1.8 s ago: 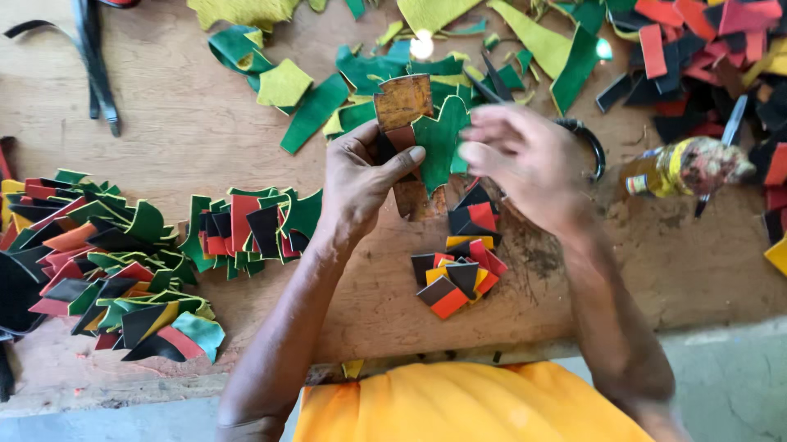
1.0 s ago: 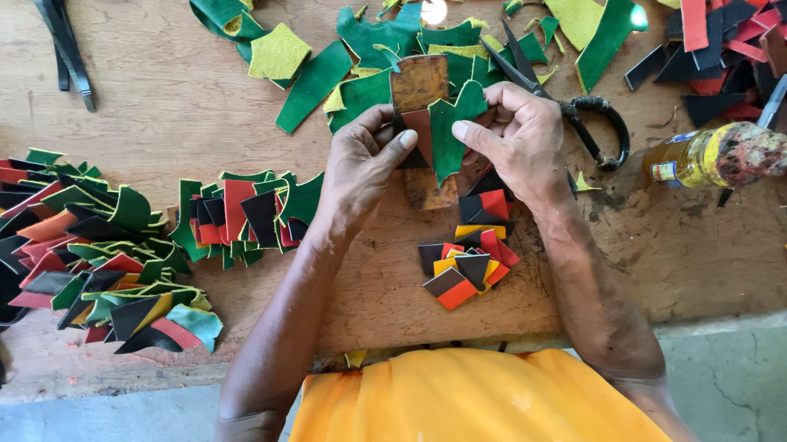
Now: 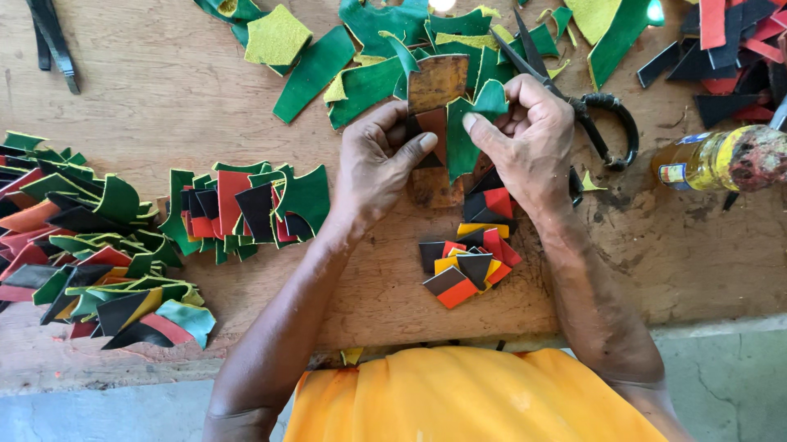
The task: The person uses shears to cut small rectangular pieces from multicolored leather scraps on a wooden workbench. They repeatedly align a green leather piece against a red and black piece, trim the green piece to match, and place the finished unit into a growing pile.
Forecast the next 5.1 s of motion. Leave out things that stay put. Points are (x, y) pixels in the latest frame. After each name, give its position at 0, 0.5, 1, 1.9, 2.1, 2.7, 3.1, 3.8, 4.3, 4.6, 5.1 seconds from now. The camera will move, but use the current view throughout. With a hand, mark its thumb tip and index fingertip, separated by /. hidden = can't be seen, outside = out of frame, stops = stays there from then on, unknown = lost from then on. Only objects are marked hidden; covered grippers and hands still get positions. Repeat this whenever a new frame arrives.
green leather piece with notched edge: (465, 133) (463, 134) (461, 138) (461, 139) (465, 134) (469, 128) (467, 131) (490, 102) (448, 163) (394, 216) (315, 209)
brown and black leather patch: (429, 130) (427, 133) (425, 138) (426, 136) (419, 129) (417, 134) (414, 135) (411, 134) (401, 126) (331, 195) (289, 187)
stained brown rectangular template: (437, 102) (436, 105) (433, 110) (435, 109) (431, 106) (428, 116) stops
left hand: (435, 138)/(432, 110) (434, 137)/(429, 112) (435, 137)/(429, 112) (436, 139)/(431, 112) (427, 133)/(413, 99) (408, 126)/(398, 80) (417, 127)/(402, 84) (419, 153)/(390, 111) (394, 117)/(395, 102) (328, 184)/(326, 173) (298, 186)/(286, 176)
right hand: (467, 116)/(491, 116) (462, 118)/(482, 116) (463, 121)/(482, 117) (462, 122)/(479, 117) (469, 114)/(481, 111) (475, 114)/(485, 104) (473, 118)/(481, 110) (482, 126)/(500, 74) (468, 157)/(463, 133) (418, 204)/(400, 195) (320, 190)/(303, 165)

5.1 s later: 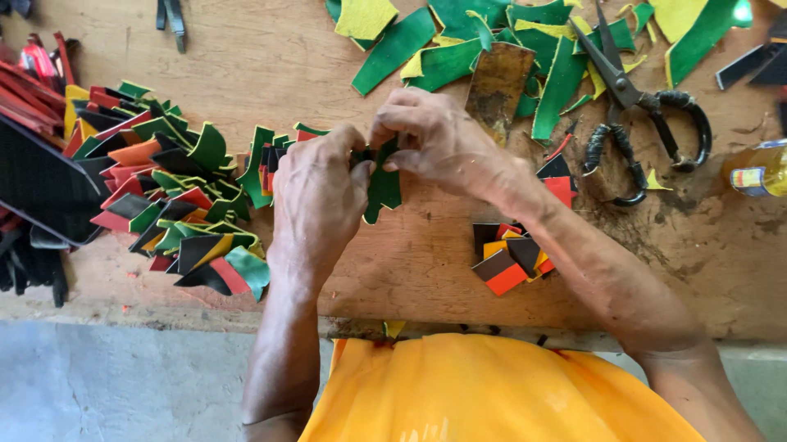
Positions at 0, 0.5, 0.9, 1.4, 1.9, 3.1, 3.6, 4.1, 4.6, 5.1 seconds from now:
brown and black leather patch: (362, 160) (366, 169) (369, 177) stops
red and black diagonal leather patch: (556, 166) (556, 166) (556, 166) (566, 180) (561, 132) (552, 124) (562, 118) (561, 119) (555, 138) (551, 146)
left hand: (369, 160)/(360, 149) (464, 163)/(447, 132) (513, 228)/(520, 187) (507, 273)/(549, 204) (552, 210)/(543, 137) (530, 136)/(529, 137) (515, 110)/(537, 125) (482, 97)/(529, 124) (528, 149)/(531, 134) (535, 152)/(528, 117)
right hand: (387, 167)/(376, 141) (564, 83)/(568, 62) (619, 123)/(620, 96) (571, 191)/(575, 165) (588, 139)/(589, 126) (582, 128)/(586, 104) (597, 119)/(584, 104) (627, 110)/(587, 108) (574, 144)/(576, 116) (556, 146)/(560, 136)

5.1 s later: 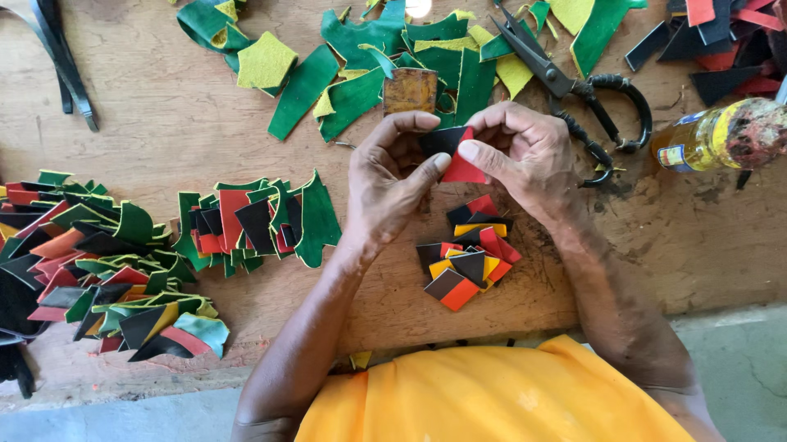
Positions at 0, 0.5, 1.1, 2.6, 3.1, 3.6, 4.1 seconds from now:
red and black diagonal leather patch: (455, 152) (452, 154) (443, 148) (439, 129) (433, 134) stops
left hand: (445, 159)/(432, 125) (443, 161)/(434, 132) (439, 164)/(431, 128) (357, 106)/(410, 108) (420, 139)/(412, 111) (383, 114)/(410, 114) (376, 108)/(408, 109)
right hand: (467, 148)/(470, 137) (478, 137)/(470, 123) (457, 141)/(466, 139) (465, 141)/(460, 131) (464, 141)/(453, 135) (469, 135)/(456, 131) (461, 143)/(454, 128)

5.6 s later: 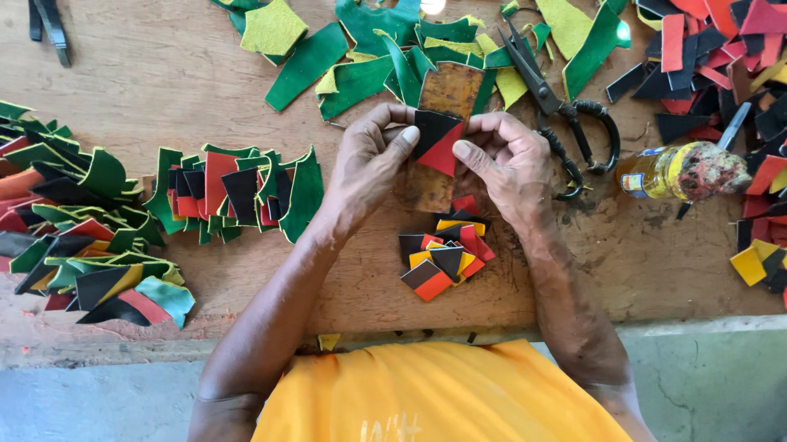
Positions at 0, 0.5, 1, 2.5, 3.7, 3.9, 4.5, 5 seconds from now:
stained brown rectangular template: (441, 123) (440, 128) (468, 197) stops
red and black diagonal leather patch: (437, 141) (429, 138) (431, 138) (510, 79) (509, 80) (509, 81) (488, 56) (492, 36)
large black-handled shears: (552, 104) (552, 104) (552, 104) (511, 179) (505, 177) (504, 177) (517, 174) (505, 188)
left hand: (417, 131)/(425, 121) (423, 136)/(423, 118) (418, 138)/(404, 126) (507, 83)/(507, 37) (507, 80)/(515, 31) (510, 85)/(515, 37) (494, 117)/(497, 89) (508, 89)/(504, 41)
right hand: (457, 146)/(463, 128) (475, 134)/(466, 132) (564, 167)/(592, 133) (482, 234)/(491, 208) (475, 213)/(485, 206) (476, 204)/(484, 210) (487, 222)/(488, 198) (477, 245)/(483, 217)

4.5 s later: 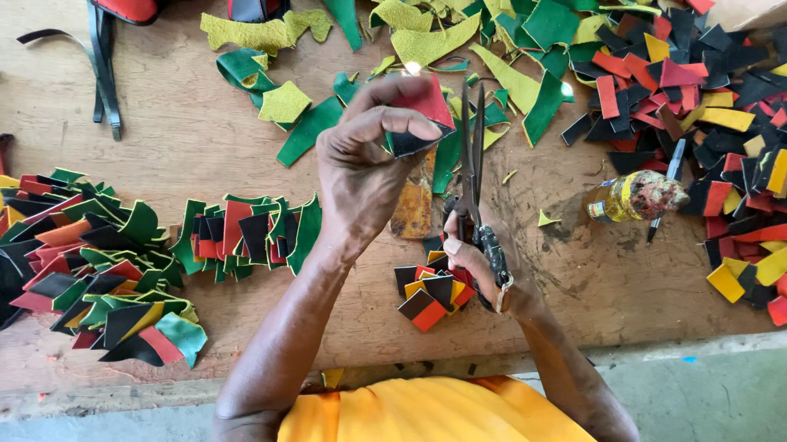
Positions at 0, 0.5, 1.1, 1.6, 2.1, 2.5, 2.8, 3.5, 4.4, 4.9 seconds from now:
red and black diagonal leather patch: (419, 114) (421, 103) (421, 97) (422, 98) (422, 103) (424, 103) (429, 107) (427, 111) (434, 124) (439, 124)
left hand: (432, 154)/(427, 133) (438, 134)/(430, 106) (434, 122)/(428, 90) (432, 124)/(428, 92) (434, 126)/(428, 94) (438, 128)/(434, 95) (442, 131)/(437, 100) (440, 132)/(439, 102) (442, 150)/(438, 111) (445, 142)/(441, 106)
right hand: (451, 246)/(451, 230) (442, 261)/(447, 242) (443, 248)/(451, 243) (441, 246)/(448, 236) (442, 238)/(451, 235) (443, 251)/(450, 236) (441, 243)/(449, 229) (442, 250)/(449, 236) (439, 253)/(445, 231) (441, 240)/(449, 234)

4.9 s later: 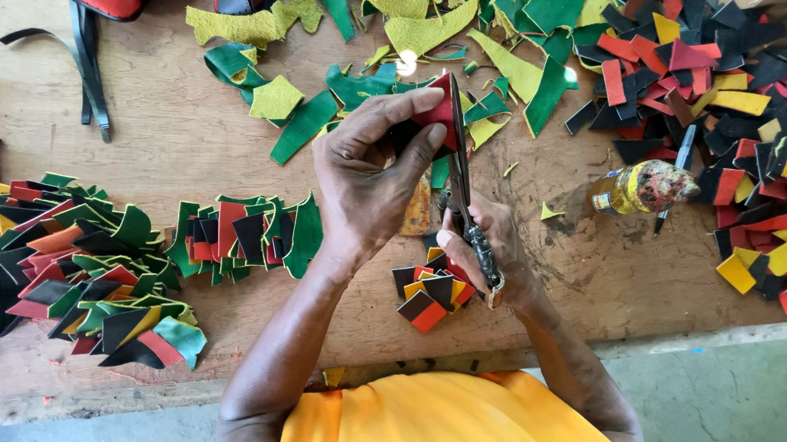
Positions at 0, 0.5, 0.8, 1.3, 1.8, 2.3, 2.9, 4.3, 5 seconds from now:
stained brown rectangular template: (418, 209) (418, 209) (418, 209) (418, 209) (418, 209) (418, 209) (420, 157) (392, 157) (394, 151)
red and black diagonal leather patch: (433, 115) (435, 116) (434, 120) (450, 132) (423, 151) (402, 181) (402, 182) (386, 183) (378, 175)
large black-handled shears: (461, 203) (462, 201) (460, 202) (470, 202) (514, 172) (511, 153) stops
left hand: (441, 134)/(435, 95) (442, 132)/(439, 95) (442, 132)/(442, 96) (457, 145)/(457, 111) (438, 159)/(434, 140) (395, 187)/(381, 156) (390, 180)/(384, 154) (389, 183)/(375, 159) (384, 178)/(368, 157)
right hand: (441, 234)/(450, 227) (445, 229)/(453, 225) (444, 225)/(448, 220) (447, 223)/(455, 225) (498, 194)/(531, 200) (465, 187)/(476, 173) (440, 162)/(447, 159) (449, 155)/(453, 144) (508, 130)/(504, 122)

